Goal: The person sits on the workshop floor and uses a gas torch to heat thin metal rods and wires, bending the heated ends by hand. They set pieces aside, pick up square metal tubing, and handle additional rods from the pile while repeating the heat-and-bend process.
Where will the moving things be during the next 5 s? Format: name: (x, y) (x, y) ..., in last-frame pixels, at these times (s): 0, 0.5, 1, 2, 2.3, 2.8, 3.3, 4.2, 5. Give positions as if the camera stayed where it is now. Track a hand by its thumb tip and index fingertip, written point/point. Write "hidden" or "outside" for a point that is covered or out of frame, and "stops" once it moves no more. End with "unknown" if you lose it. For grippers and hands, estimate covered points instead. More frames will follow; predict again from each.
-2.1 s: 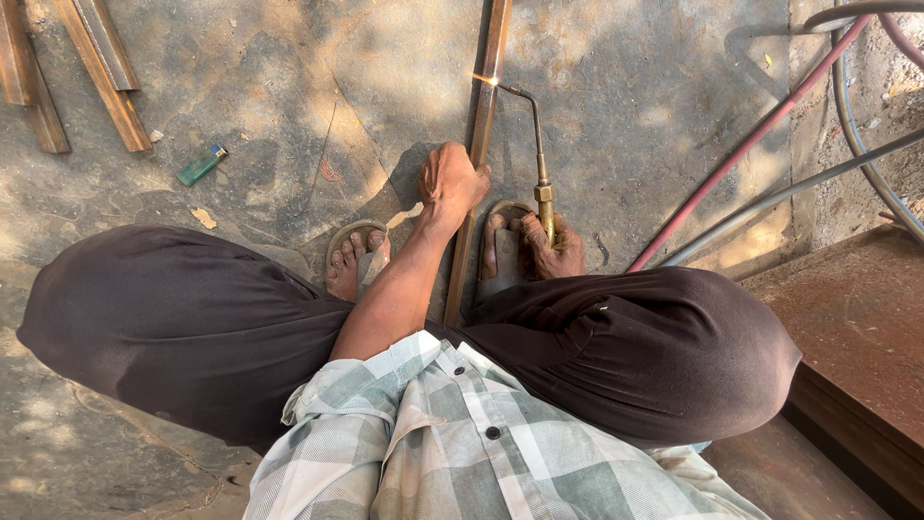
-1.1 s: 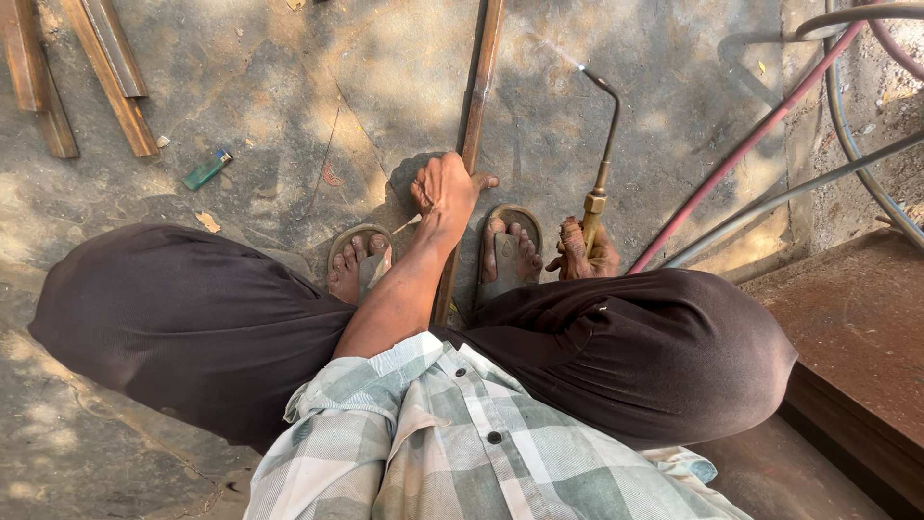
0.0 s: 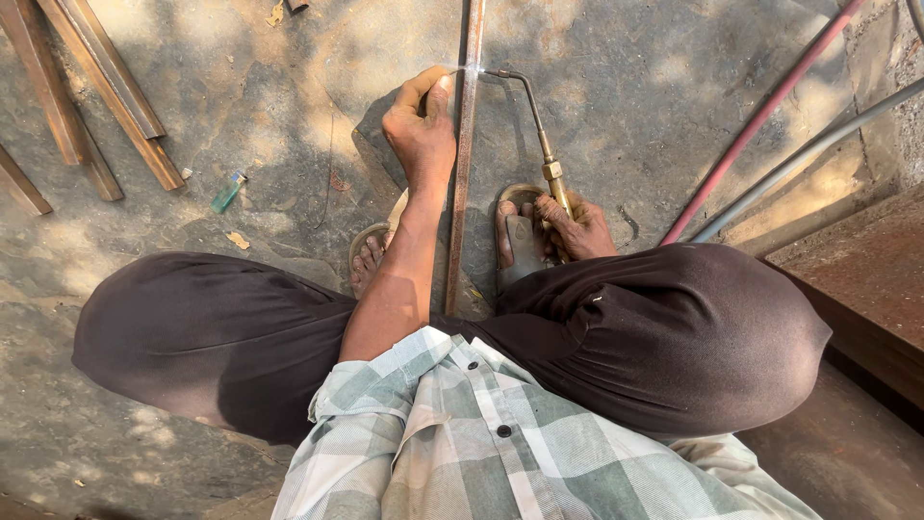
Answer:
left hand: (444, 83)/(439, 72) (453, 93)/(450, 87) (452, 92)/(450, 86) (451, 92)/(446, 87) (450, 91)/(448, 81) (450, 90)/(449, 84) stops

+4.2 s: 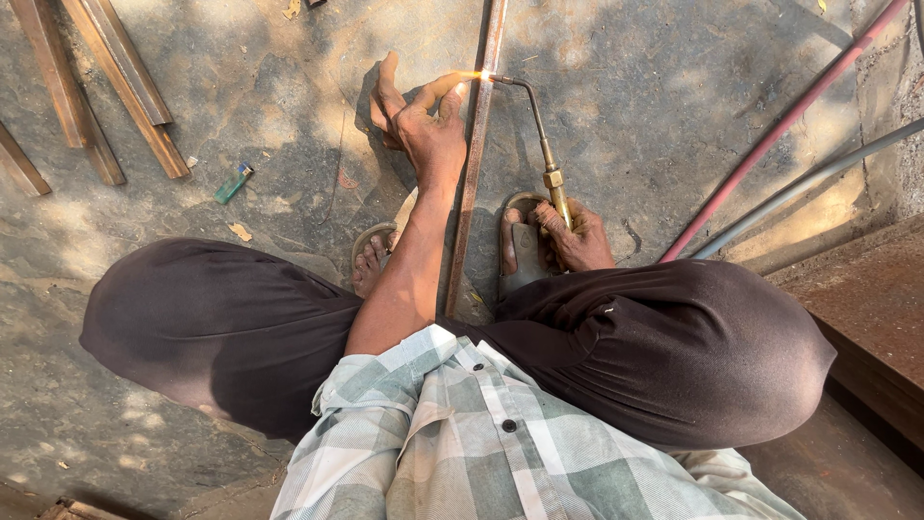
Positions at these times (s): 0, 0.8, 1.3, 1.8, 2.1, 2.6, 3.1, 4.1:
brass gas torch: (552, 173) (549, 175) (549, 176) (583, 173) (612, 172) (555, 179) stops
long thin filler wire: (339, 156) (339, 156) (339, 156) (339, 156) (344, 147) (367, 117) (391, 89) (397, 99)
left hand: (466, 93)/(461, 88) (465, 95)/(460, 90) (465, 97)/(461, 90) (466, 107)/(432, 74) (356, 156)/(346, 148) (404, 123)/(400, 104) (416, 84)/(408, 72) (415, 91)/(412, 86)
right hand: (544, 209)/(540, 212) (540, 211)/(540, 220) (538, 210)/(539, 223) (565, 204)/(566, 209) (589, 201)/(590, 207) (544, 216)/(549, 212) stops

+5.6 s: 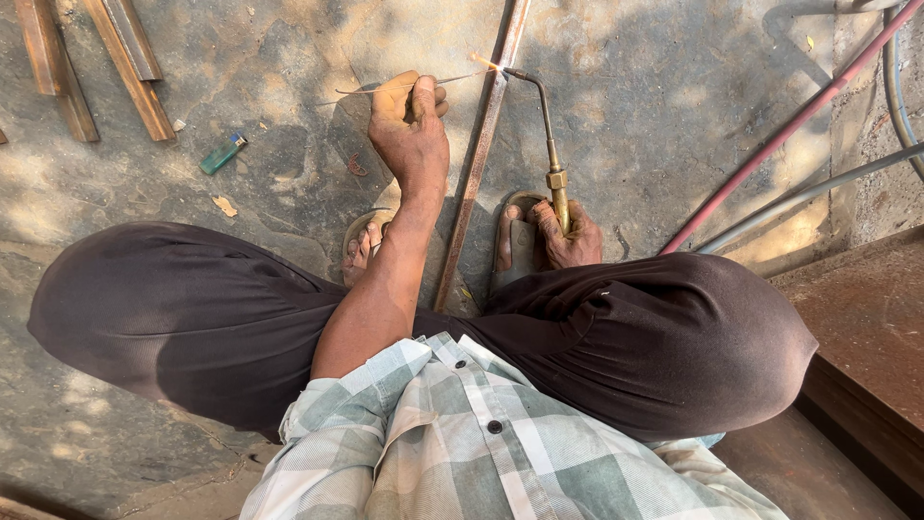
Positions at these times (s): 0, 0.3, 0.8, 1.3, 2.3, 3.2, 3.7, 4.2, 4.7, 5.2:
brass gas torch: (556, 175) (556, 176) (555, 176) (581, 172) (646, 141) (635, 191) stops
long square tube with welded joint: (485, 127) (485, 127) (485, 127) (485, 127) (506, 25) outside (897, 73) outside outside (854, 81)
long thin filler wire: (409, 84) (409, 83) (409, 83) (352, 91) (335, 95) stops
left hand: (425, 80)/(420, 75) (424, 80)/(420, 77) (413, 80)/(410, 78) (329, 110)/(340, 101) (467, 168)/(451, 160) unknown
right hand: (539, 206)/(549, 222) (538, 208)/(548, 221) (538, 207)/(549, 222) (557, 201)/(563, 202) (614, 158)/(609, 182) (657, 130)/(579, 116) outside outside/(624, 15) (622, 17)/(571, 70) (842, 26)/outside

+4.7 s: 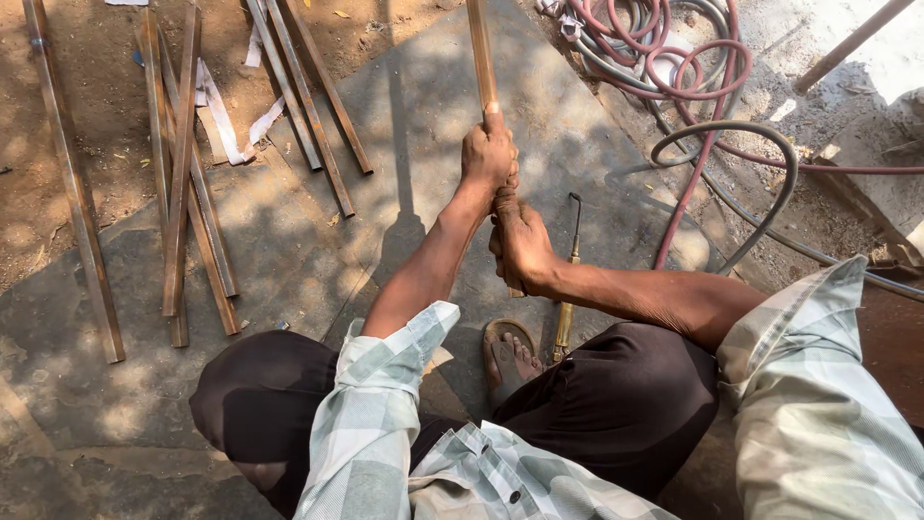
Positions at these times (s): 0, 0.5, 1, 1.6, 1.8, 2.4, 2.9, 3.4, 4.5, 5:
long square tube with welded joint: (487, 87) (502, 147) (503, 141) (476, 95) (482, 84) (490, 121) (318, 105) (78, 244) (91, 286) (91, 286)
rusty brown square tube: (182, 162) (182, 162) (182, 162) (182, 162) (182, 162) (182, 162) (182, 162) (182, 162) (202, 218) (194, 204)
grey-brown square tube: (160, 159) (160, 159) (160, 159) (160, 159) (160, 159) (160, 159) (160, 159) (160, 159) (177, 226) (169, 204)
right hand: (510, 189)/(498, 224) (548, 152)/(490, 157) (533, 153)/(507, 168) (500, 186)/(490, 234) (518, 150)/(491, 198) (524, 127)/(478, 127) (421, 252)/(397, 210) (487, 269)/(482, 222) (538, 269)/(548, 221) (545, 284)/(552, 238)

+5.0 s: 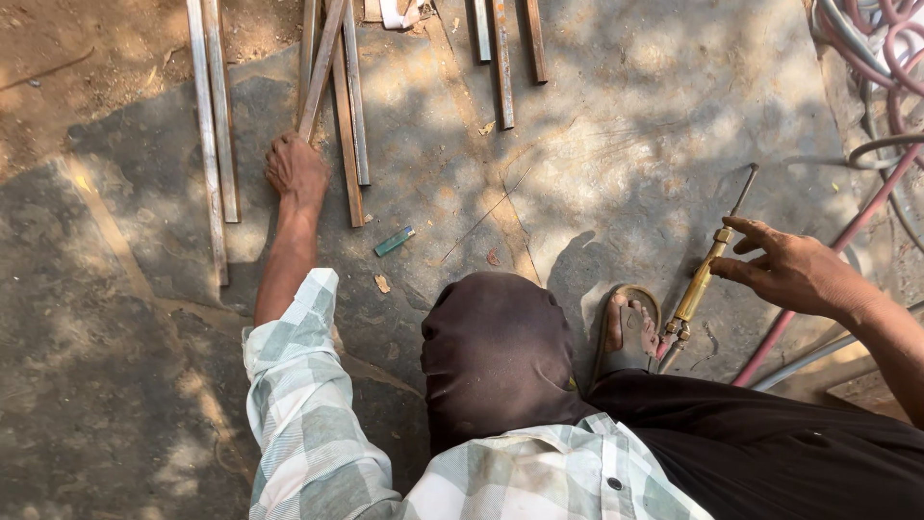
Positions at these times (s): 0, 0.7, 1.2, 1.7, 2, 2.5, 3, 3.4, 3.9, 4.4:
rusty brown square tube: (323, 65) (321, 72) (602, 86) (784, 99) (702, 96) (668, 113) (650, 155) (640, 188) (611, 251) (596, 259)
grey-brown square tube: (309, 58) (311, 70) (595, 90) (784, 90) (712, 91) (670, 101) (650, 88) (663, 73) (683, 153) (683, 153)
left hand: (318, 146)/(290, 131) (309, 155)/(296, 142) (546, 219)/(534, 212) (646, 235)/(629, 212) (623, 226)/(605, 218) (610, 202)/(599, 198) (611, 174)/(607, 159) (613, 179)/(611, 168) (586, 147)/(578, 150) (580, 160)/(584, 151)
right hand: (717, 270)/(730, 221) (710, 270)/(713, 214) (682, 193)/(702, 141) (695, 150)/(700, 143) (627, 180)/(629, 175) (614, 165)/(608, 169) (588, 237)/(590, 250) (572, 305)/(579, 330) (643, 213)/(659, 221) (602, 228)/(623, 220)

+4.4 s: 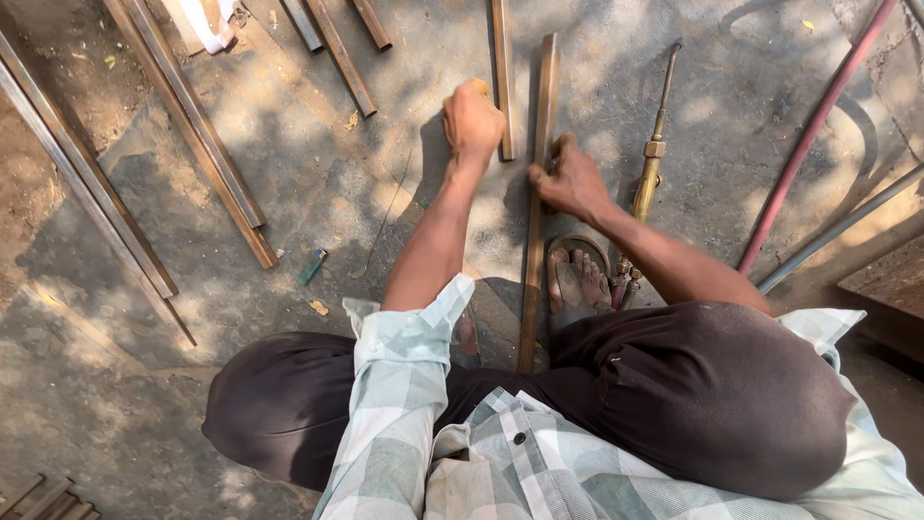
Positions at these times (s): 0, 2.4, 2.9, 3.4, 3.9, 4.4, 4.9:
rusty brown square tube: (537, 202) (509, 247) stops
grey-brown square tube: (501, 75) hidden (496, 117) (489, 114) (482, 111) (487, 122) (491, 123)
right hand: (530, 168)/(556, 148) (492, 234)/(513, 216) (488, 238)/(507, 222) (486, 241)/(505, 224) (486, 239)/(507, 204) stops

